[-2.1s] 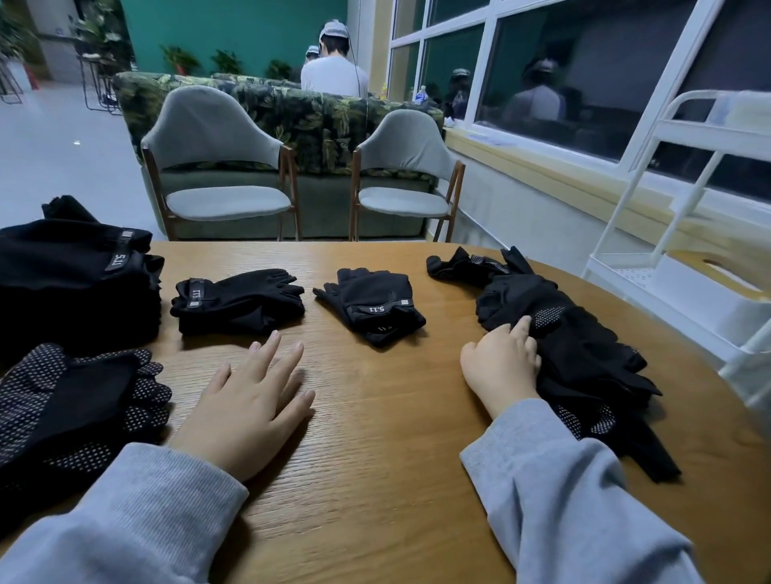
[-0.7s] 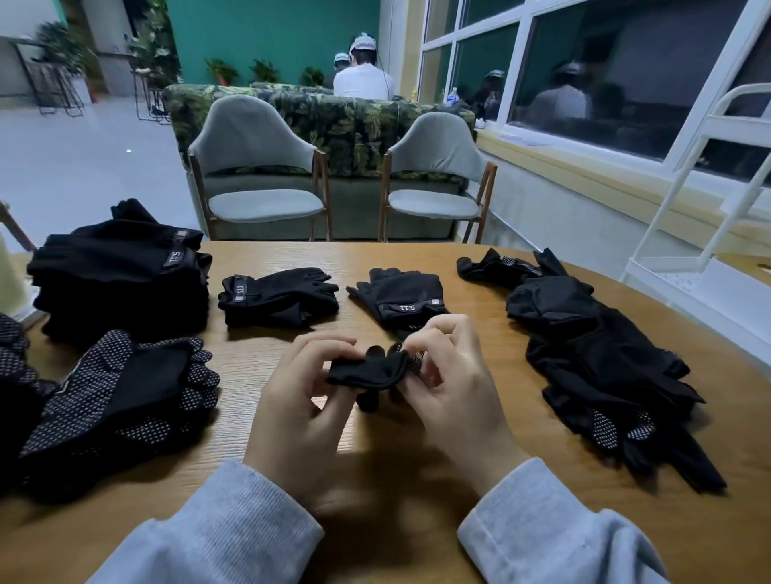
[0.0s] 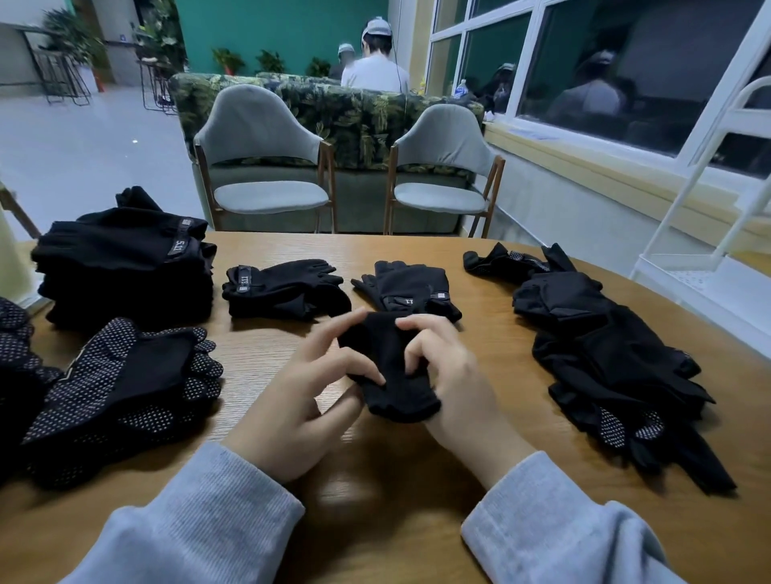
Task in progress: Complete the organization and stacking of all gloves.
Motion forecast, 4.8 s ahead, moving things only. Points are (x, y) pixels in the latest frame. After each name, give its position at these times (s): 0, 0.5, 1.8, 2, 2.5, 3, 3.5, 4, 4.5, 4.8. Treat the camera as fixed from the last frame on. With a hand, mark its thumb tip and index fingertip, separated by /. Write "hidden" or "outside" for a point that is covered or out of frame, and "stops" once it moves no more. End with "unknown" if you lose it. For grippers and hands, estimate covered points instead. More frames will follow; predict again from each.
black knit glove with white grip dots: (389, 365) (370, 398) (384, 413) stops
black dotted glove with white logo: (617, 355) (617, 355) (617, 355) (637, 368) (625, 371) (576, 340) (447, 404) (438, 424) (401, 366) (369, 388)
left hand: (360, 392)/(388, 381) (342, 448)/(368, 434) (402, 484)/(427, 402) (402, 482)/(431, 413) (404, 482)/(430, 408) (402, 486)/(429, 404) (432, 434)/(432, 363) (377, 430)/(421, 401) (383, 394)/(379, 385) (349, 412)/(355, 404)
right hand: (403, 377)/(408, 368) (411, 402)/(389, 395) (586, 377)/(577, 356) (579, 377)/(582, 355) (579, 362)/(608, 326) (533, 362)/(536, 315) (442, 388)/(436, 366) (436, 420)/(433, 388) (415, 373)/(414, 353) (398, 380)/(385, 371)

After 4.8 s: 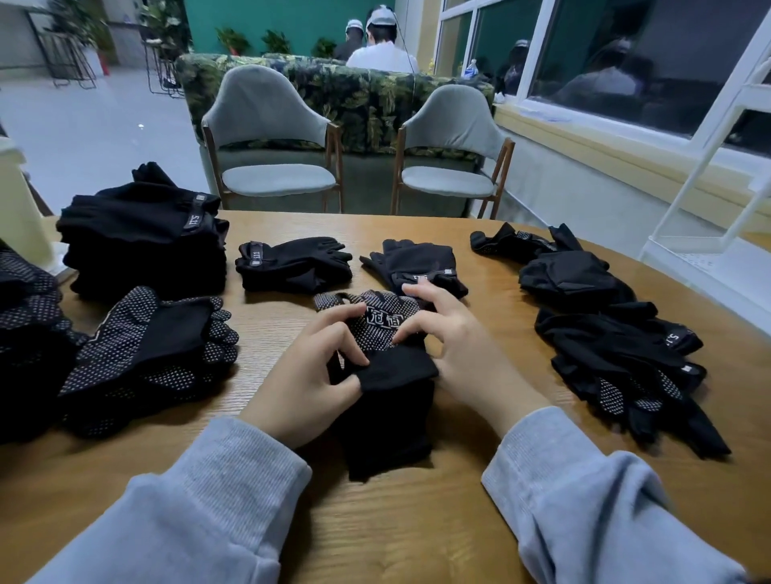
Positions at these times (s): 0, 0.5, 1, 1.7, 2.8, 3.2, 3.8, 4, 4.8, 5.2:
black dotted glove with white logo: (381, 342) (378, 368) (386, 382) (387, 383) (384, 385) stops
left hand: (360, 376)/(365, 367) (347, 415)/(370, 395) (350, 439)/(367, 428) (349, 434)/(369, 428) (358, 421)/(367, 353) (368, 342)/(371, 305) (361, 328)/(382, 304) (360, 322)/(361, 295) (369, 361)/(347, 292) (317, 352)/(321, 334)
right hand: (405, 349)/(393, 340) (409, 383)/(396, 387) (421, 401)/(414, 412) (421, 405)/(406, 416) (428, 388)/(403, 404) (412, 307)/(395, 291) (401, 317)/(381, 303) (404, 317)/(385, 304) (382, 358)/(392, 306) (421, 350)/(425, 338)

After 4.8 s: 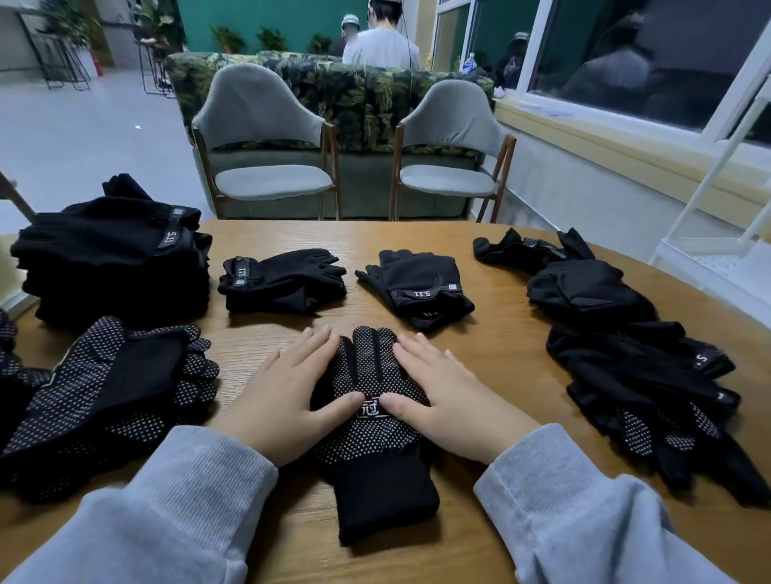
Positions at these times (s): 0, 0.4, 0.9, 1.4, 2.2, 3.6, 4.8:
left hand: (362, 408)/(339, 315) (306, 385)/(311, 362) (325, 382)/(330, 359) (294, 381)/(314, 358) (311, 372)/(309, 350) (342, 458)/(346, 436) (338, 439)/(350, 418)
right hand: (379, 391)/(390, 328) (422, 381)/(426, 366) (420, 393)/(418, 379) (422, 393)/(415, 383) (416, 402)/(419, 405) (423, 434)/(415, 428) (396, 448)/(381, 414)

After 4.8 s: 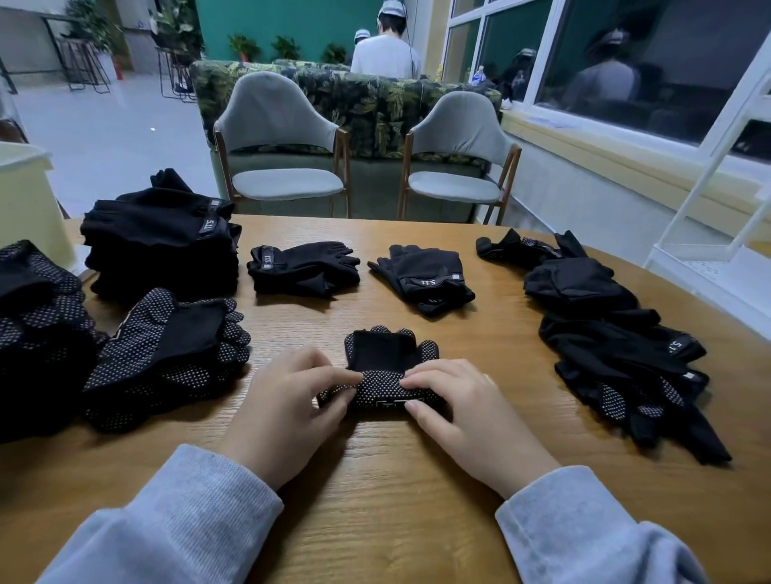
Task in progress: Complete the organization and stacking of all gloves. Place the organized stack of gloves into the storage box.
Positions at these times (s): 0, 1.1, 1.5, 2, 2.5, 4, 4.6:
black knit glove with white grip dots: hidden hidden (247, 473) (226, 468) (180, 389) hidden hidden
black dotted glove with white logo: (385, 376) (300, 378) (256, 402) (225, 396) (151, 327) (169, 332) (166, 331)
left hand: (356, 390)/(365, 379) (292, 380)/(289, 345) (244, 383)/(254, 380) (194, 424)/(229, 373) (156, 362)/(161, 294) (218, 324)/(203, 294) (344, 327)/(314, 269)
right hand: (403, 401)/(391, 378) (282, 437)/(272, 391) (279, 405)/(296, 301) (242, 387)/(232, 364) (212, 343)/(159, 282) (248, 353)/(236, 323) (368, 333)/(388, 279)

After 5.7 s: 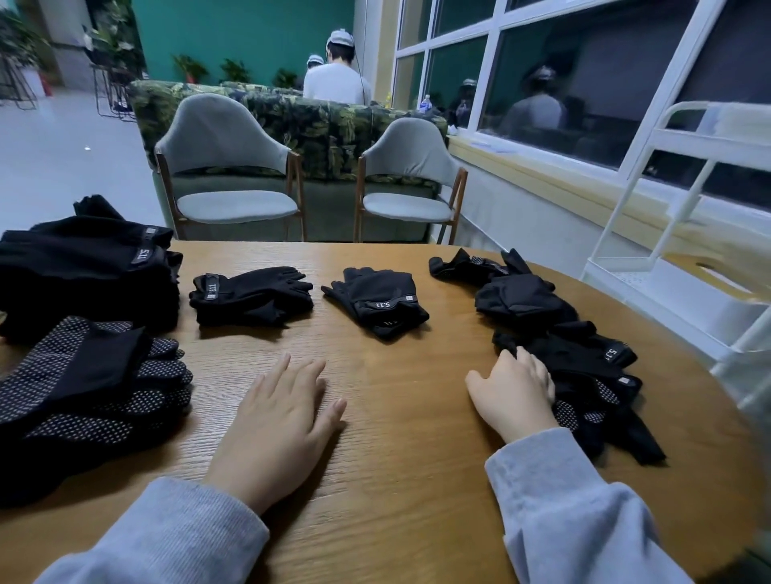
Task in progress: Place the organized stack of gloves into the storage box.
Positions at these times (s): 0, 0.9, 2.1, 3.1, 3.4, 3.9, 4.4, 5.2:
black knit glove with white grip dots: (571, 388) (391, 376) (358, 392) (337, 409) (338, 425) (344, 429) stops
left hand: (349, 393)/(324, 346) (348, 403)/(365, 370) (322, 403)/(338, 383) (338, 481)/(347, 453) (325, 487)/(335, 476) (350, 495)/(348, 459) (349, 478)/(374, 460) (353, 499)/(382, 450)
right hand: (478, 368)/(501, 352) (397, 387)/(364, 379) (347, 437)/(349, 372) (379, 414)/(365, 410) (390, 406)/(369, 421) (370, 366)/(380, 362) (388, 342)/(377, 337) (543, 380)/(539, 349)

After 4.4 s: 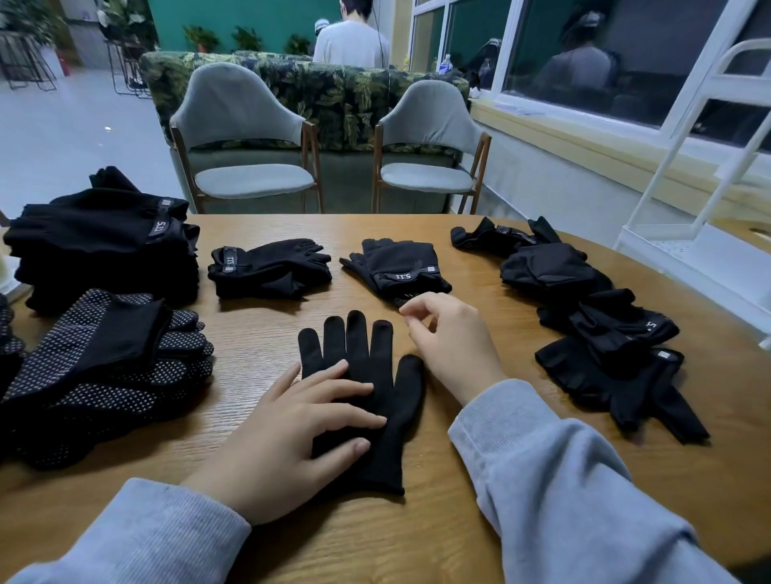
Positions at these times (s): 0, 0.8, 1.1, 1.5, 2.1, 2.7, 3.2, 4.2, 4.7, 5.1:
black fingerless glove: (605, 317) (605, 317) (600, 319) (579, 315) (492, 331) (474, 319) (453, 301) (413, 277) (387, 281) (402, 286)
left hand: (372, 450)/(396, 432) (376, 471)/(405, 422) (376, 470)/(404, 426) (383, 470)/(403, 429) (379, 470)/(401, 428) (384, 476)/(400, 429) (373, 440)/(392, 414) (372, 341)/(386, 310) (370, 318)/(381, 303) (371, 300)/(375, 292)
right hand: (410, 314)/(398, 309) (575, 354)/(571, 321) (578, 357)/(593, 331) (562, 333)/(573, 301) (493, 363)/(469, 326) (482, 348)/(485, 306) (463, 330)/(485, 288) (420, 265)/(427, 246) (411, 298)/(400, 284) (422, 296)/(427, 291)

